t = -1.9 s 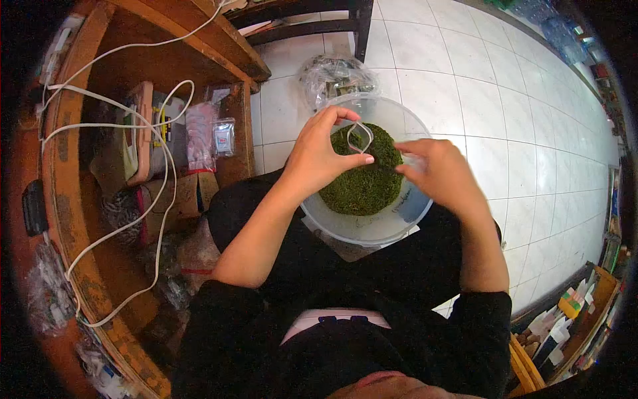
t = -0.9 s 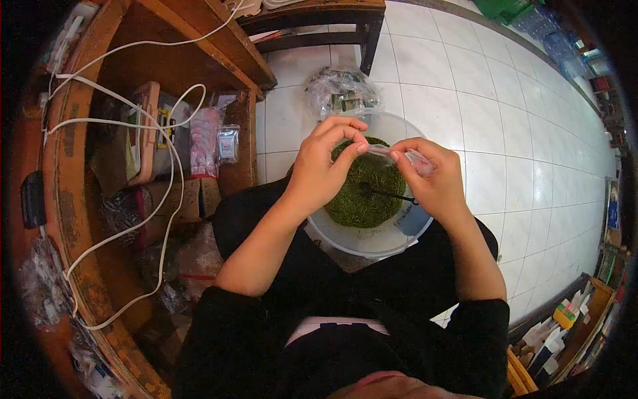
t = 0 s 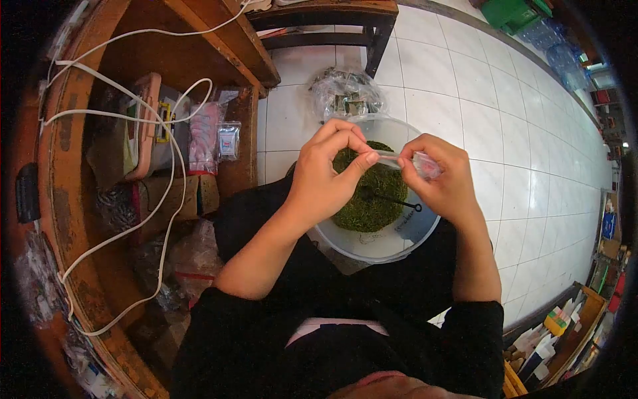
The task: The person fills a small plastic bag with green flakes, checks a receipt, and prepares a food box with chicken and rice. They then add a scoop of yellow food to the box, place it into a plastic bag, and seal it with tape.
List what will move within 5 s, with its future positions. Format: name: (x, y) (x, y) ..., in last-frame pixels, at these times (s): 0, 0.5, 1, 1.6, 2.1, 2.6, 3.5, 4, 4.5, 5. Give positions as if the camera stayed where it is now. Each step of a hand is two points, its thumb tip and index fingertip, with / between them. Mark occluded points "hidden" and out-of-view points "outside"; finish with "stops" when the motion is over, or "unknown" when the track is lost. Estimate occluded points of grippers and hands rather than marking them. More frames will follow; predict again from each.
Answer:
small clear zip bag: (386, 158) (303, 115) hidden hidden hidden hidden hidden hidden hidden hidden
small clear zip bag: hidden hidden (381, 146) (392, 140) (388, 150) (390, 157) (389, 160) (388, 161) (374, 166) (368, 155)
bundle of empty zip bags: (427, 167) (412, 109) (399, 152) (456, 151) (425, 171) (411, 164) (410, 167) (411, 178) (412, 189) (408, 156)
left hand: (375, 160)/(365, 157) (320, 115)/(314, 100) (379, 163)/(373, 154) (380, 147)/(379, 143) (382, 166)/(375, 162) (386, 158)/(381, 158) (382, 162)/(378, 166) (382, 155)/(374, 160) (371, 149)/(366, 134) (361, 156)/(358, 142)
right hand: (407, 163)/(411, 158) (390, 101)/(396, 86) (373, 142)/(379, 131) (435, 136)/(444, 133) (395, 165)/(402, 159) (398, 156)/(400, 150) (397, 161)/(404, 164) (404, 166)/(393, 160) (397, 189)/(389, 179) (407, 157)/(401, 152)

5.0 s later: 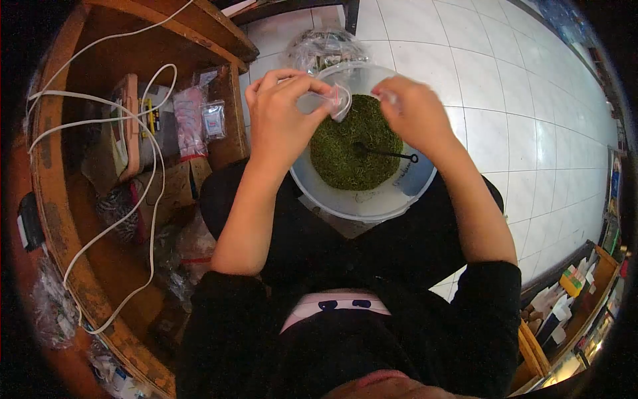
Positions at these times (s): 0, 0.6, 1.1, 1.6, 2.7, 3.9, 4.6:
small clear zip bag: (339, 103) (321, 105) (336, 110) (330, 102) (342, 113) (356, 109) (356, 105)
bundle of empty zip bags: (389, 100) hidden hidden (458, 120) hidden (458, 120) (421, 132)
black spoon: (384, 153) (380, 160) (378, 165) (403, 119) (407, 115) (391, 96) (393, 136)
left hand: (332, 105)/(325, 90) (316, 106)/(314, 94) (334, 109)/(330, 99) (326, 103)/(322, 94) (358, 141)/(358, 98) (370, 134)/(344, 83) (375, 130)/(356, 88)
right hand: (387, 101)/(380, 97) (383, 150)/(383, 151) (391, 164)/(389, 160) (432, 126)/(425, 118) (434, 122)/(429, 115) (437, 114)/(434, 105) (403, 134)/(404, 115)

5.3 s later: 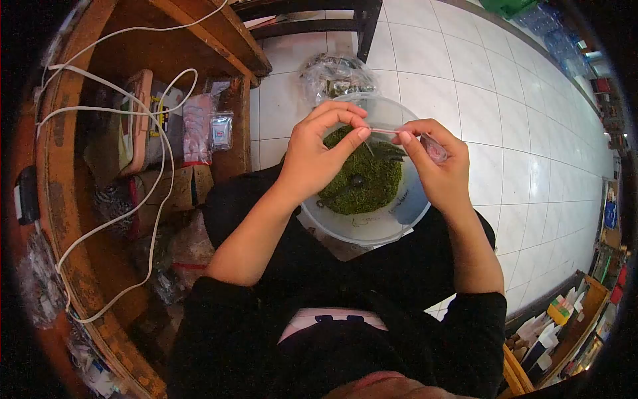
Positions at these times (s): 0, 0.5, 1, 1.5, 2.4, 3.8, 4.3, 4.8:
small clear zip bag: (383, 141) (375, 147) (370, 149) (362, 54) hidden hidden hidden hidden
bundle of empty zip bags: (435, 151) (421, 155) (409, 152) (409, 54) (373, 119) hidden hidden hidden
clear plastic bucket of green flakes: (365, 172) (365, 172) (365, 172) (365, 172) (365, 172) (367, 195) (367, 168) (367, 168)
left hand: (365, 133)/(361, 127) (378, 148)/(371, 142) (369, 154)/(360, 144) (369, 180)/(371, 162) (376, 128)/(371, 96) (209, 73)/(197, 82) unknown
right hand: (401, 138)/(402, 136) (391, 145)/(394, 140) (381, 150)/(383, 144) (379, 43)/(382, 39) (385, 93)/(350, 80) (458, 189)/(460, 192) (495, 130)/(487, 132) unknown

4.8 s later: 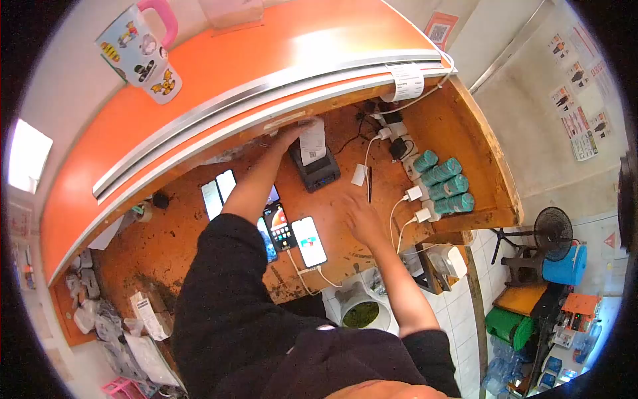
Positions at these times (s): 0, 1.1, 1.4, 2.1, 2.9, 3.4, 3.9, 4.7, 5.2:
white printed receipt: (312, 141) outside hidden hidden hidden hidden hidden hidden hidden
left hand: (315, 122)/(308, 115) outside outside unknown
right hand: (350, 215)/(347, 196) outside outside outside outside unknown

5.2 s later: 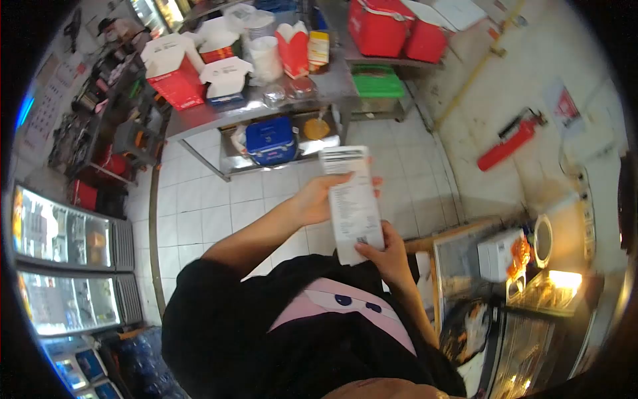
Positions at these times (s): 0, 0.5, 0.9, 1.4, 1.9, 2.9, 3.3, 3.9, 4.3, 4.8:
white printed receipt: (353, 204) (247, 75) (207, 54) (221, 40) (222, 40) hidden hidden (318, 133) (414, 284) (395, 386)
red and green paper food box: (221, 38) (221, 38) (221, 38) (216, 30) (216, 30) (284, 2) outside (287, 107) (405, 209) (374, 367)
white wrapped rice portion: hidden hidden hidden hidden hidden (422, 27) (418, 30) (398, 46) (328, 110) (380, 348)
left hand: (353, 173)/(373, 163) (246, 62)/(239, 62) (204, 42)/(197, 42) (213, 25)/(212, 32) (213, 30)/(212, 31) (299, 10)/(287, 9) (307, 5)/(296, 3) (310, 135)/(299, 121) (414, 263)/(395, 269) (390, 378)/(383, 390)
right hand: (357, 245)/(365, 230) (371, 114)/(370, 114) (243, 14)/(238, 9) (224, 22)/(220, 18) (223, 24)/(220, 23) (422, 8)/(422, 8) (416, 33)/(415, 25) (344, 6)/outside (308, 72)/(276, 119) (369, 389)/(380, 372)

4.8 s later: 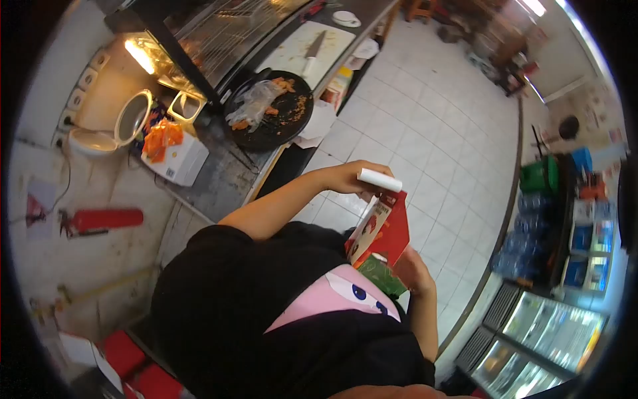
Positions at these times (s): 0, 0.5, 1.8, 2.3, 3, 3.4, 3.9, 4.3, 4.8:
white printed receipt: (379, 181) (264, 119) (323, 24) (313, 42) (316, 56) (232, 101) (181, 105) (172, 115) outside
red and green paper food box: (379, 244) (397, 110) (325, 18) stops
white wrapped rice portion: (361, 310) (418, 130) (331, 18) stops
left hand: (375, 196)/(392, 191) (264, 97)/(257, 103) (323, 23)/(313, 21) (317, 40)/(312, 34) (317, 57)/(317, 54) (221, 91)/(216, 93) (180, 99)/(174, 103) (168, 103)/(165, 109) outside
right hand: (407, 248)/(379, 234) (402, 122)/(388, 126) (293, 21)/(286, 35) (271, 16)/(253, 29) (399, 74)/(398, 76) (399, 55)/(399, 62) (399, 93)/(394, 92) (425, 106)/(421, 108) (431, 130)/(430, 136)

